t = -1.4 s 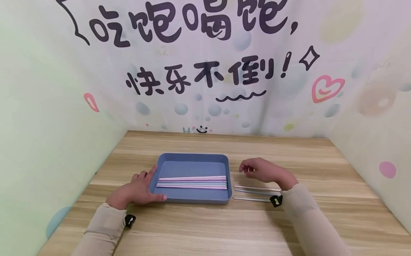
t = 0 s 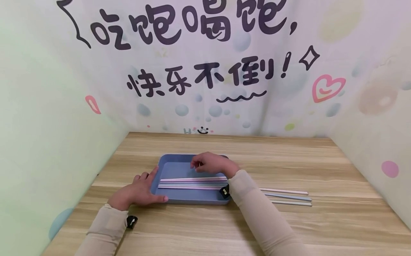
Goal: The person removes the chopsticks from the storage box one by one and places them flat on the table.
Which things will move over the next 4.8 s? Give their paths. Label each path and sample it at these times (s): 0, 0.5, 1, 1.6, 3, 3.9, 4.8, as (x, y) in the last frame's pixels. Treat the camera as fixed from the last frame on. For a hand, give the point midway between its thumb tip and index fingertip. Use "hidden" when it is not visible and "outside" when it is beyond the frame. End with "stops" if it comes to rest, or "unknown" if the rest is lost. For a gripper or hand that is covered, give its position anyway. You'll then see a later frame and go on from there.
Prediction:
white chopstick: (193, 178) (193, 178) (193, 179) (193, 178) (193, 167) (223, 166) (261, 175)
right hand: (194, 170) (191, 175) (191, 177) (191, 178) (192, 168) (221, 167) (258, 175)

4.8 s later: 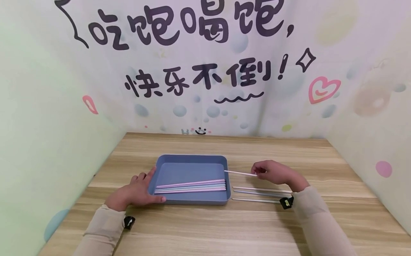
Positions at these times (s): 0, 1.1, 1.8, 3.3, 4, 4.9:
white chopstick: (258, 176) (272, 185) stops
right hand: (255, 175) (268, 186) (269, 186) (225, 166) (200, 163) (190, 177)

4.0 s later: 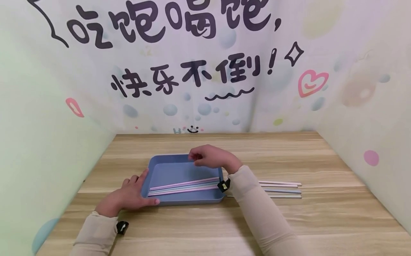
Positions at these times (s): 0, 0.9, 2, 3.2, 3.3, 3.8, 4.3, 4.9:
pink chopstick: (184, 183) (184, 183) (184, 183) (184, 181) (185, 181) (184, 178) (183, 173) (200, 166)
right hand: (192, 163) (183, 177) (184, 181) (183, 181) (184, 181) (183, 179) (184, 172) (201, 166)

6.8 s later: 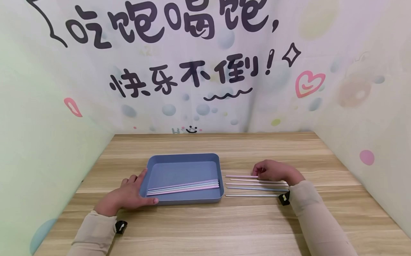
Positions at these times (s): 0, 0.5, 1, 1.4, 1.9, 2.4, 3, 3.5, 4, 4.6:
right hand: (257, 177) (258, 177) (256, 176) (237, 169) (203, 168) (188, 173) (186, 184) (185, 184) (185, 183) (186, 177)

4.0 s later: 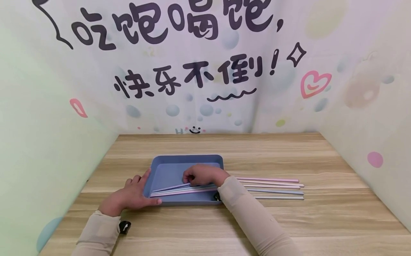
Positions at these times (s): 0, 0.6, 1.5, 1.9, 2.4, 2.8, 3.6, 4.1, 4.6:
purple chopstick: (186, 184) (187, 178) (213, 167) (234, 166) (254, 169) (263, 172) (265, 175) stops
right hand: (188, 184) (189, 178) (216, 167) (235, 166) (255, 170) (264, 173) (263, 176) (259, 171) (229, 163)

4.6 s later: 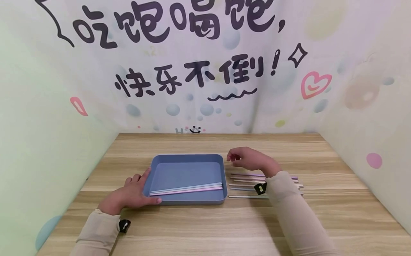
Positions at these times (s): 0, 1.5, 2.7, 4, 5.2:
light blue chopstick: (186, 186) (186, 186) (186, 185) (186, 177) (213, 165)
right hand: (230, 163) (187, 181) (187, 184) (187, 176) (213, 165)

